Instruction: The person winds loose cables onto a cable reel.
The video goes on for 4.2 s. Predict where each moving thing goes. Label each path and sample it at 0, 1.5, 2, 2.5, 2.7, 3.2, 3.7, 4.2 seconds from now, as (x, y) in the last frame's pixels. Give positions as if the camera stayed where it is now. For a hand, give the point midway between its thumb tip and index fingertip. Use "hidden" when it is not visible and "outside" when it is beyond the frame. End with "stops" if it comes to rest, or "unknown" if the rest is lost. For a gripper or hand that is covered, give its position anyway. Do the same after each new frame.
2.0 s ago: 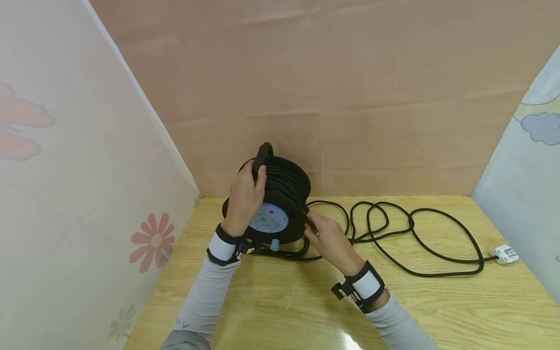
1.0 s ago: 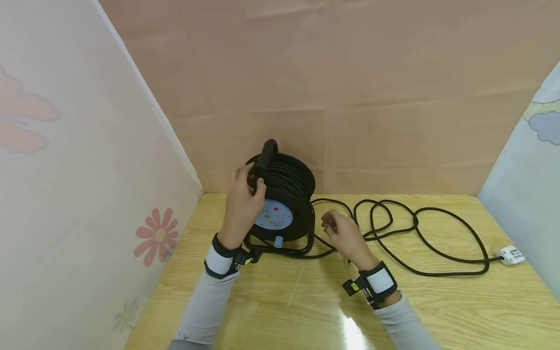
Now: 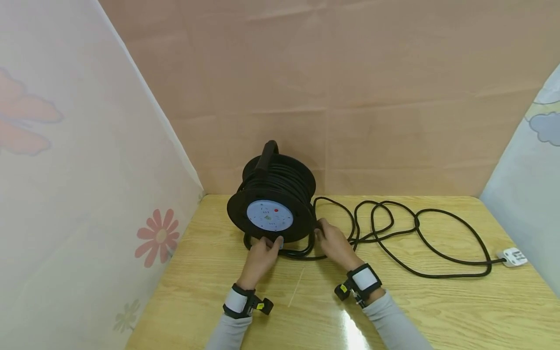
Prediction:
left hand: (281, 247) (271, 248) (260, 242) (256, 238) (255, 237) (251, 235) (246, 232) (243, 229)
right hand: (319, 231) (335, 226) (336, 222) (337, 219) (342, 214) stops

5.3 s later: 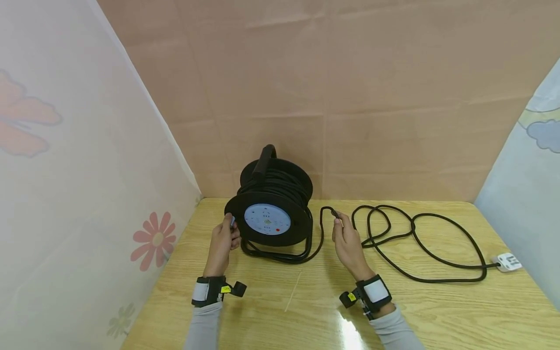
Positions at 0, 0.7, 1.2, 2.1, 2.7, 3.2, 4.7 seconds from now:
left hand: (235, 223) (234, 219) (234, 217) (235, 215) (235, 213) (237, 211) (249, 205)
right hand: (340, 218) (341, 218) (342, 219) (346, 220) (352, 223) (358, 219) (343, 220)

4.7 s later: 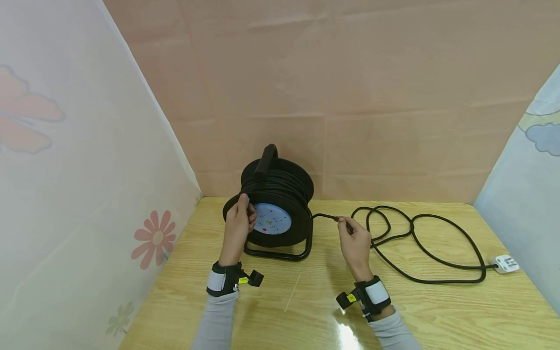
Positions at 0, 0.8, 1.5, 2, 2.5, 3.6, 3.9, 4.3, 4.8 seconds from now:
left hand: (251, 205) (260, 205) (275, 205) (292, 210) (305, 218) (273, 214) (260, 222) (242, 218) (238, 208)
right hand: (344, 220) (336, 222) (324, 229) (322, 231) (320, 232) (313, 236) (314, 236) (314, 235) (317, 231)

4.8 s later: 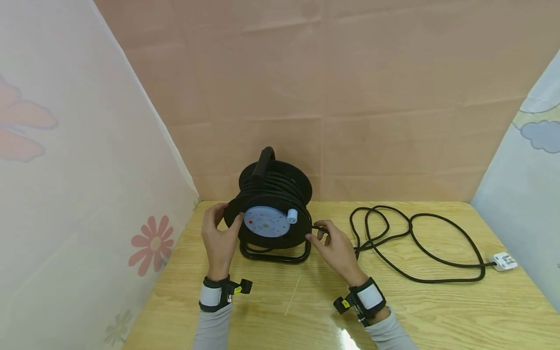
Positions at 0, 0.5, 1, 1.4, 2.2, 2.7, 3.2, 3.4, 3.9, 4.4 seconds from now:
left hand: (236, 211) (237, 213) (299, 219) (299, 214) (268, 205) (251, 203) (240, 206) (236, 208) stops
right hand: (315, 233) (315, 233) (316, 233) (318, 233) (328, 226) (333, 223) (340, 220) stops

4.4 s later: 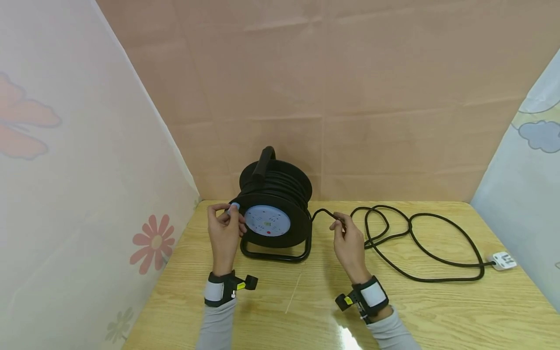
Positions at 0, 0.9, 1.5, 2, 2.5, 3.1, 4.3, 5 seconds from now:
left hand: (234, 207) (250, 202) (263, 202) (285, 217) (261, 206) (273, 210) (304, 224) (310, 233)
right hand: (341, 219) (332, 222) (330, 222) (331, 223) (331, 223) (330, 226) (323, 236) (322, 245)

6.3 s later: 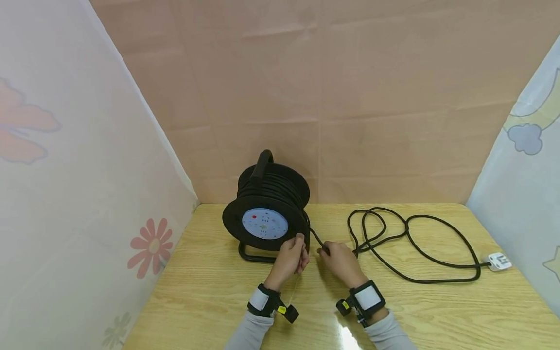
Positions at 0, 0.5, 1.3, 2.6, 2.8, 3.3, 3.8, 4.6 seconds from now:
left hand: (308, 246) (306, 249) (302, 253) (296, 256) stops
right hand: (327, 256) (329, 251) (334, 247) (354, 246) (354, 248) (366, 241) (372, 243) (373, 243)

